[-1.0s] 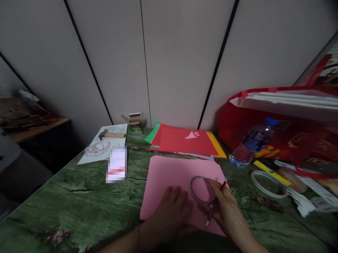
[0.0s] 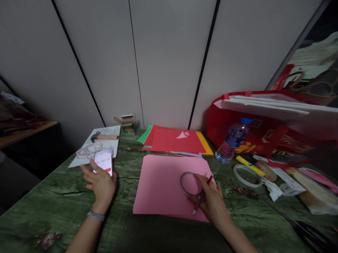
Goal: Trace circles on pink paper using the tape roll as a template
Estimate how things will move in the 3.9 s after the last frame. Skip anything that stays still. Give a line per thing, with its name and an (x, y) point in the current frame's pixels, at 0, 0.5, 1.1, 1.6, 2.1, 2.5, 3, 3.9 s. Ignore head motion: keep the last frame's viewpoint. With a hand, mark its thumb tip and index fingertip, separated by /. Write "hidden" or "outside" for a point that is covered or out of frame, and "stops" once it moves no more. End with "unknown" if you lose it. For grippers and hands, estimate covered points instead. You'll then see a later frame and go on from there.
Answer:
stack of pink paper: (175, 184) (176, 185) (176, 189) (176, 192) (177, 195) (186, 199) (188, 199) (185, 202)
thin gray tape roll: (191, 183) (193, 184) (194, 187) (196, 188) (197, 191) (192, 194) stops
red pencil: (202, 195) (215, 192) (215, 196) (216, 197) (216, 201) (205, 189) (232, 201) (209, 160)
left hand: (114, 170)/(90, 161) (149, 173)/(146, 166) (149, 177)/(147, 172) (149, 172)/(147, 169) (150, 177)/(148, 162) (153, 178)/(151, 167) (163, 222)/(170, 195) (184, 212)/(186, 200)
right hand: (192, 193)/(195, 176) (197, 189)/(208, 175) (200, 197)/(205, 180) (200, 199)/(206, 183) (204, 203)/(206, 185) (195, 187)/(192, 176) (221, 193)/(220, 185) (203, 149)/(196, 157)

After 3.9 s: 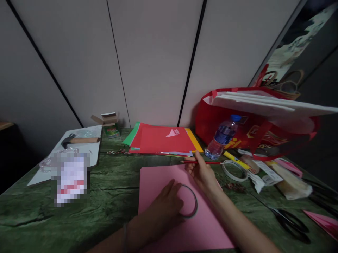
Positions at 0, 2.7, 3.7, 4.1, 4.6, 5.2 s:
stack of pink paper: (178, 209) (181, 207) (182, 204) (182, 203) (184, 210) (189, 207)
thin gray tape roll: (185, 201) (163, 181) (163, 181) (163, 181) (168, 194) (159, 191)
red pencil: (202, 162) (185, 183) (183, 181) (183, 181) (187, 205) (174, 200)
left hand: (178, 221)/(180, 207) (164, 239)/(163, 242) (161, 233)/(168, 222) (168, 226)/(167, 224) outside (173, 250)/(170, 241)
right hand: (196, 151)/(189, 159) (176, 176)/(173, 171) (176, 176)/(173, 172) (176, 176)/(172, 172) (173, 211)/(171, 191) (162, 204)/(162, 186)

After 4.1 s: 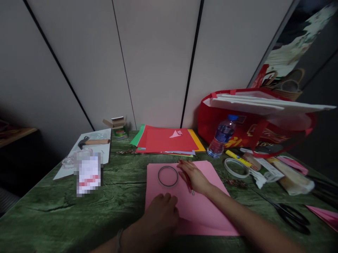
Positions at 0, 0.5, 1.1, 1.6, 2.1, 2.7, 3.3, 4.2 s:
stack of pink paper: (186, 198) (188, 204) (193, 204) stops
thin gray tape roll: (168, 176) (172, 187) (164, 185) stops
red pencil: (186, 177) (190, 197) (178, 193) (180, 192) (181, 190) (181, 192) (181, 191) (189, 173)
left hand: (173, 215)/(171, 214) (184, 245)/(183, 243) (177, 234)/(174, 228) (161, 209)/(164, 207) (161, 209)/(165, 206) (163, 213)/(166, 207) (166, 196)/(170, 183) (165, 194)/(170, 182)
right hand: (180, 172)/(176, 169) (177, 203)/(175, 185) (167, 197)/(167, 181) (172, 199)/(169, 182) (171, 194)/(170, 182) (170, 194)/(170, 181) (173, 193)/(169, 182) (181, 170)/(178, 168)

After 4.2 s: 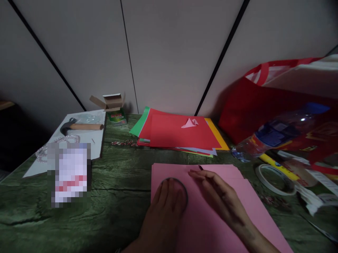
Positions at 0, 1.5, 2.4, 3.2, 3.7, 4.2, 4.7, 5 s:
red pencil: (217, 190) (178, 158) (219, 192) outside outside outside outside outside
left hand: (175, 209)/(182, 192) (182, 207)/(181, 192) (175, 201)/(182, 186) (175, 196)/(178, 190) (175, 200)/(178, 187) (174, 200)/(178, 188) (176, 202)/(179, 187) (177, 205)/(179, 185)
right hand: (203, 182)/(196, 176) (167, 162)/(170, 173) (198, 185)/(193, 192) (195, 231)/(190, 232) (190, 251)/(177, 246) (196, 243)/(186, 240) outside/(190, 251) outside/(171, 247)

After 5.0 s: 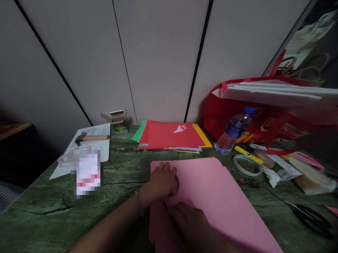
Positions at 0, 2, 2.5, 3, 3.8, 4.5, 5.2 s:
stack of pink paper: (198, 206) (198, 206) (198, 206) (198, 206) (198, 206) (189, 204) (188, 196)
thin gray tape roll: (167, 184) hidden (167, 183) (167, 183) (167, 183) (162, 166) (183, 174)
red pencil: (177, 225) (144, 176) (154, 156) (172, 153) (191, 179) (210, 208) (210, 196)
right hand: (175, 222)/(168, 217) (146, 183)/(146, 186) (153, 160)/(155, 161) (168, 156)/(172, 157) unknown

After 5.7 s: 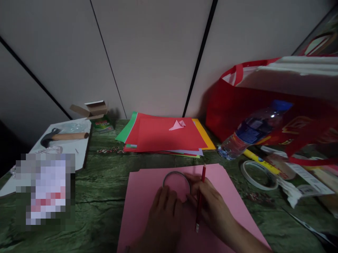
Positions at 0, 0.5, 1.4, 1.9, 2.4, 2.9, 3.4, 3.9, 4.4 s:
red pencil: (201, 198) (201, 199) (200, 198) (209, 161) (171, 153) (173, 151) (208, 167) (231, 240) (205, 245)
left hand: (173, 207)/(179, 201) (175, 211)/(179, 202) (176, 201)/(177, 184) (175, 201)/(178, 184) (179, 200)/(179, 183) (176, 198)/(177, 183) (172, 194)/(178, 180) (173, 190)/(178, 180) (173, 186)/(177, 180)
right hand: (191, 193)/(193, 198) (193, 201)/(190, 200) (190, 199)/(188, 196) (201, 156)/(192, 166) (163, 156)/(165, 165) (164, 155)/(173, 164) (193, 166)/(194, 183) (201, 224)/(197, 225) (194, 235)/(179, 225)

